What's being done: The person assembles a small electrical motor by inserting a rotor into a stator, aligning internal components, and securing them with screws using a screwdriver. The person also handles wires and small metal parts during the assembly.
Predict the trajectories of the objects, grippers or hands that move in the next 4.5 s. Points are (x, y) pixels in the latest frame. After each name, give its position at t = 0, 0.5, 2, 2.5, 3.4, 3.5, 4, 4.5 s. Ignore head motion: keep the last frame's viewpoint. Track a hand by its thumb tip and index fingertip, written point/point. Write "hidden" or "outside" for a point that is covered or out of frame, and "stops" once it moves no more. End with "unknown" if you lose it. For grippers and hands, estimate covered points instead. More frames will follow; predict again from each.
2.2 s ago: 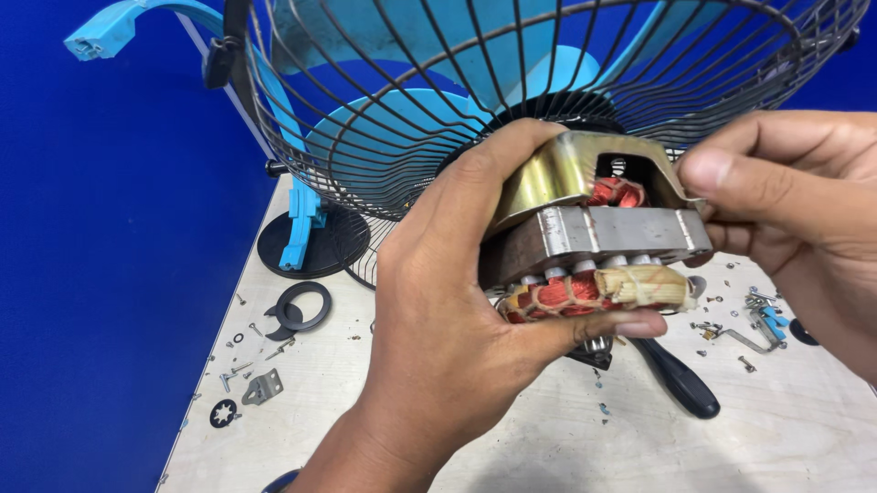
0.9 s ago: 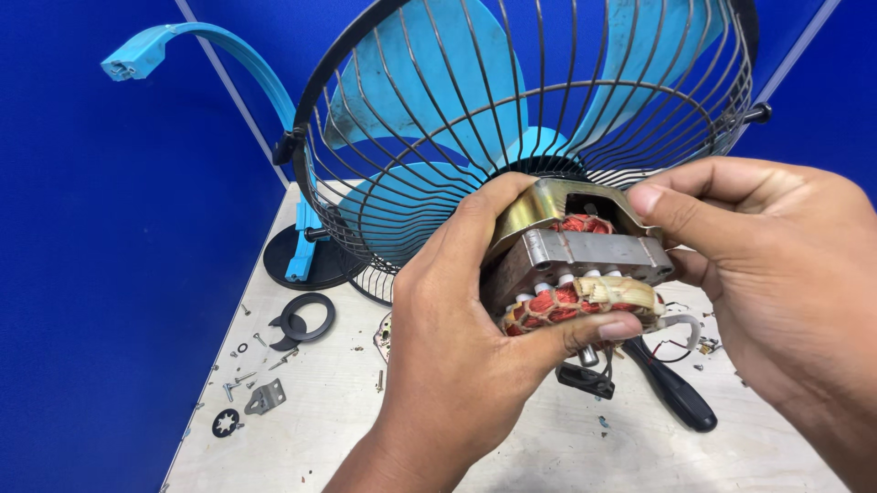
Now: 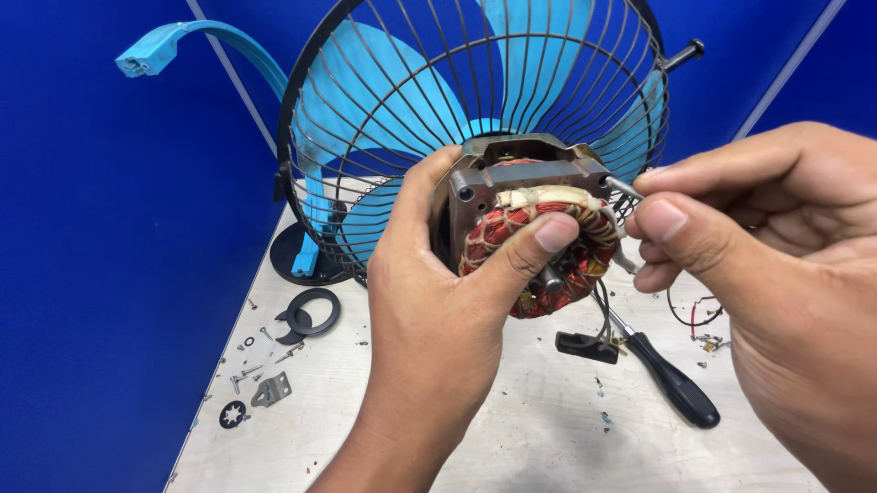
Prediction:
fan motor with attached wire cage and blue blades: (514, 162) (537, 155) (516, 138) (510, 148) (515, 148) (517, 147) (515, 141) (519, 139)
long silver bolt: (625, 188) (648, 203) (628, 127) (646, 102) (642, 123) stops
left hand: (572, 214)/(508, 153) (588, 248)/(501, 131) (568, 145)/(533, 145) (561, 118)/(547, 145) (581, 130)/(541, 151) (582, 130)/(539, 151) (585, 130)/(541, 154) (592, 134)/(540, 156)
right hand: (652, 200)/(661, 189) (656, 214)/(667, 142) (657, 123)/(659, 106) (714, 80)/(705, 85) (673, 101)/(669, 107) (678, 104)/(670, 110) (678, 110)/(665, 107) (668, 112)/(675, 107)

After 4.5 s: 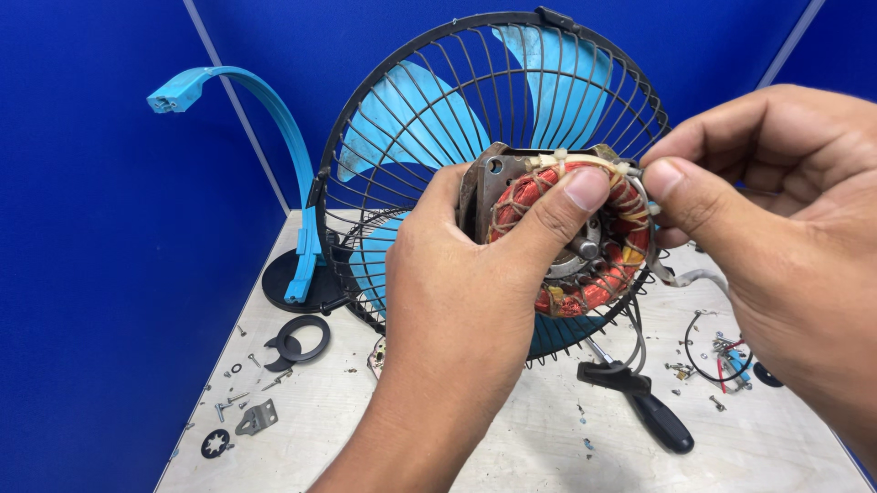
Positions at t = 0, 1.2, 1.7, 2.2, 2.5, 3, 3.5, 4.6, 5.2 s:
fan motor with attached wire cage and blue blades: (528, 178) (526, 190) (532, 186) (540, 186) (551, 202) (528, 240) (511, 228) (494, 249) (498, 259)
long silver bolt: (634, 171) (639, 173) (637, 181) (627, 220) (643, 258) hidden hidden hidden hidden
left hand: (594, 176)/(543, 194) (595, 169)/(509, 184) (610, 189)/(545, 207) (587, 260)/(519, 181) (601, 307)/(527, 196) (592, 319)/(520, 251) (592, 326)/(511, 222) (518, 274)/(492, 234) (523, 275)/(504, 256)
right hand: (654, 162)/(659, 158) (679, 155)/(669, 170) (657, 171)/(655, 172) (639, 218)/(630, 164) (643, 262)/(642, 200) (601, 278)/(591, 242) (582, 278)/(577, 233) (549, 270)/(543, 238) (548, 266)/(536, 244)

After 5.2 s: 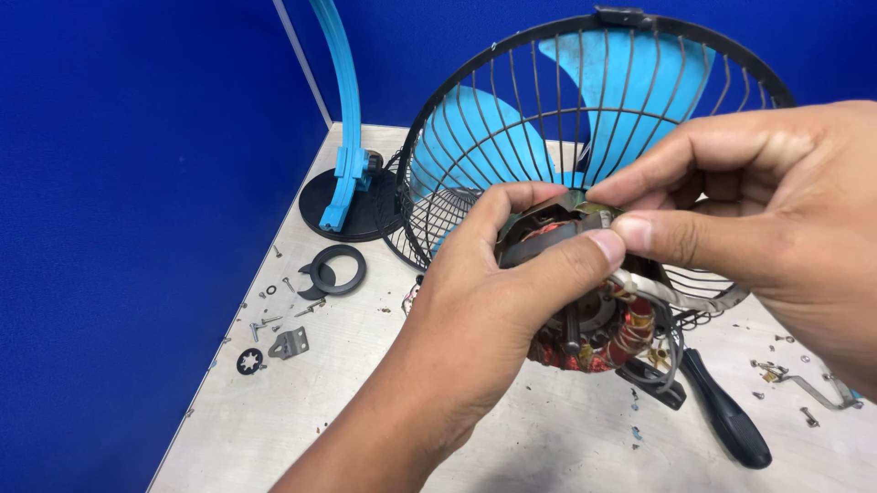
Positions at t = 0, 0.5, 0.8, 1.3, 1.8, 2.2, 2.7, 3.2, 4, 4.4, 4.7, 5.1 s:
fan motor with attached wire cage and blue blades: (565, 212) (564, 209) (570, 205) (606, 199) (621, 195) (627, 189) (616, 195) (602, 224) (598, 227) stops
left hand: (601, 240)/(571, 208) (580, 229)/(558, 212) (527, 214)/(531, 193) (592, 222)/(578, 192) (639, 237)/(610, 187) (649, 232)/(616, 181) (645, 249)/(609, 187) (646, 285)/(601, 222) (656, 301)/(597, 224) (649, 296)/(592, 217) (648, 294)/(592, 218) (651, 301)/(595, 218)
right hand: (624, 226)/(613, 197) (619, 209)/(600, 178) unknown

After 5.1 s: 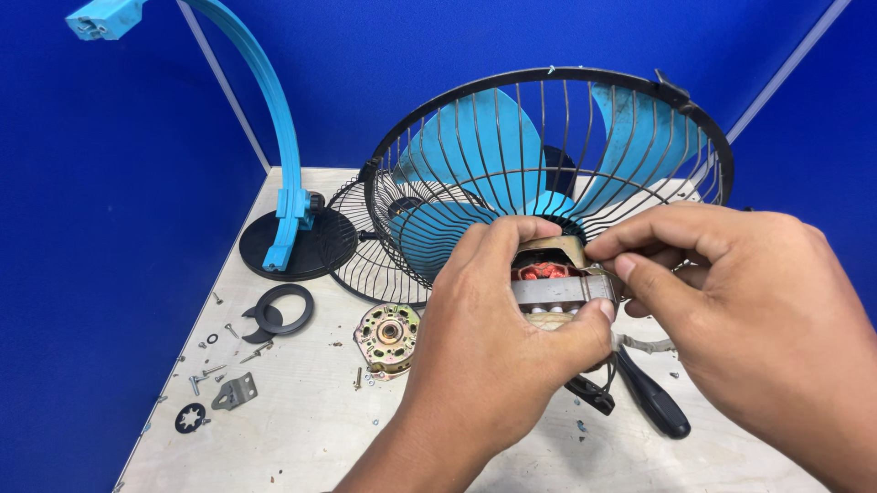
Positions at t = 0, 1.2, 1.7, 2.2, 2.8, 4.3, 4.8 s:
fan motor with attached wire cage and blue blades: (548, 248) (558, 265) (561, 266) (556, 260) (550, 259) (544, 243) (538, 238)
small metal nut: hidden hidden hidden (601, 277) (600, 282) (589, 259) (589, 254)
left hand: (605, 312)/(548, 244) (601, 325)/(555, 261) (606, 334)/(559, 258) (605, 333)/(560, 254) (599, 333)/(556, 252) (598, 307)/(540, 230) (597, 302)/(537, 231)
right hand: (626, 261)/(607, 249) (622, 292)/(609, 260) (623, 286)/(612, 264) (623, 275)/(620, 261) (629, 281)/(618, 271) (627, 320)/(604, 255) (628, 322)/(615, 230)

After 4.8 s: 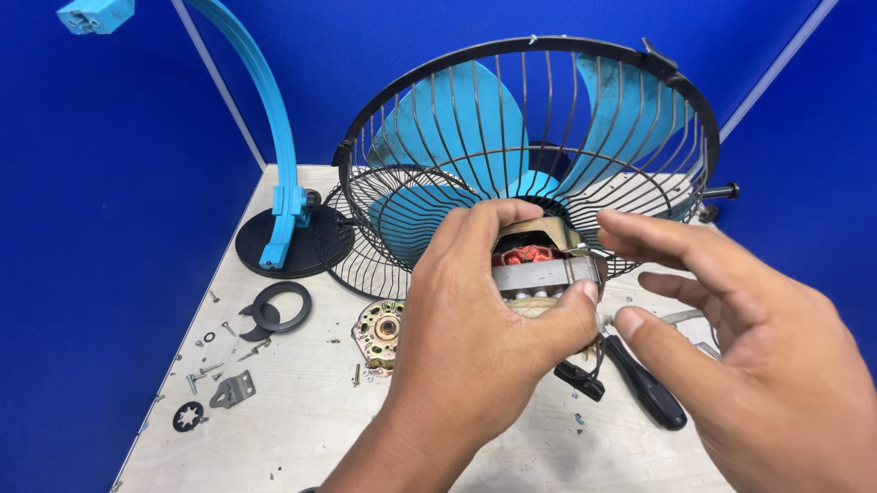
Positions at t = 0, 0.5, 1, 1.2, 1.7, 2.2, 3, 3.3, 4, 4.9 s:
fan motor with attached wire cage and blue blades: (530, 230) (541, 221) (525, 215) (525, 212) (525, 210) (524, 209) (539, 216) (536, 211) (544, 216) (544, 214)
small metal nut: (582, 246) (575, 222) (574, 222) (574, 222) (572, 222) (572, 224) (575, 222) (576, 221) hidden hidden
left hand: (590, 294)/(530, 223) (593, 274)/(548, 222) (587, 273)/(525, 206) (587, 272)/(522, 203) (590, 270)/(521, 199) (581, 270)/(524, 205) (584, 265)/(545, 215) (577, 261)/(538, 210) (580, 272)/(541, 212) (584, 269)/(545, 212)
right hand: (621, 316)/(609, 222) (607, 276)/(596, 238) (604, 290)/(573, 231) (595, 280)/(581, 215) (598, 284)/(587, 230) (617, 259)/(590, 213) (610, 282)/(586, 226) (605, 274)/(582, 229) (644, 277)/(600, 229) (638, 247)/(601, 222)

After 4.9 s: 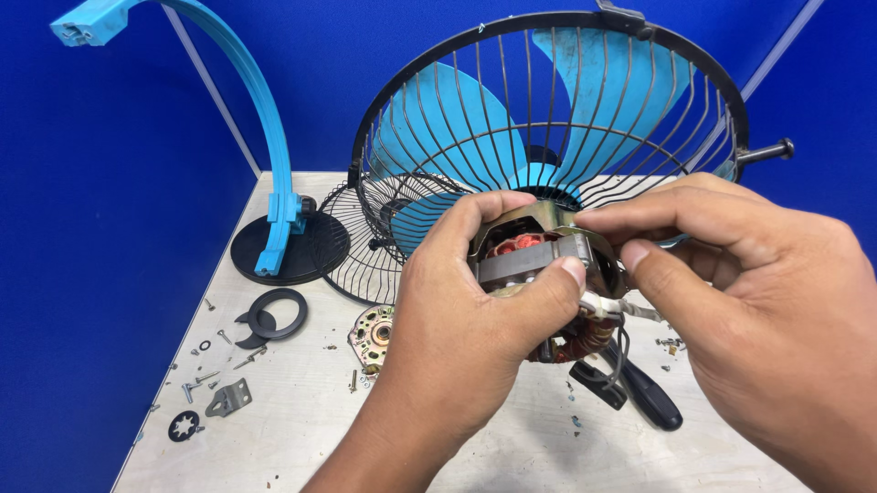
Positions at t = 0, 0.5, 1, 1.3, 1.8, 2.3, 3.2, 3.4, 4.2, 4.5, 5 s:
fan motor with attached wire cage and blue blades: (537, 215) (538, 217) (532, 214) (524, 218) (506, 251) (501, 251) (508, 221) (497, 220) (484, 206) (478, 201) (501, 215)
long silver bolt: hidden hidden hidden (569, 238) (546, 264) (532, 259) (539, 237) (509, 227) (505, 210) (502, 212) (549, 243)
black-handled screwdriver: (628, 371) (628, 371) (628, 371) (628, 371) (628, 371) (628, 371) (628, 371) (628, 371) (660, 367) (723, 357) (695, 403)
left hand: (577, 270)/(539, 213) (581, 271)/(540, 214) (558, 256)/(533, 196) (535, 237)/(552, 200) (525, 275)/(534, 236) (520, 264)/(519, 233) (513, 243)/(520, 214) (502, 227)/(512, 202) (495, 218)/(500, 192) (495, 218)/(503, 196) (540, 252)/(533, 222)
right hand: (634, 247)/(596, 221) (644, 267)/(582, 227) (601, 266)/(587, 223) (594, 243)/(583, 208) (558, 275)/(573, 238) (547, 253)/(571, 237) (558, 239)/(563, 208) (521, 216)/(522, 186) (683, 415)/(687, 364) (788, 438)/(798, 368) (767, 485)/(752, 404)

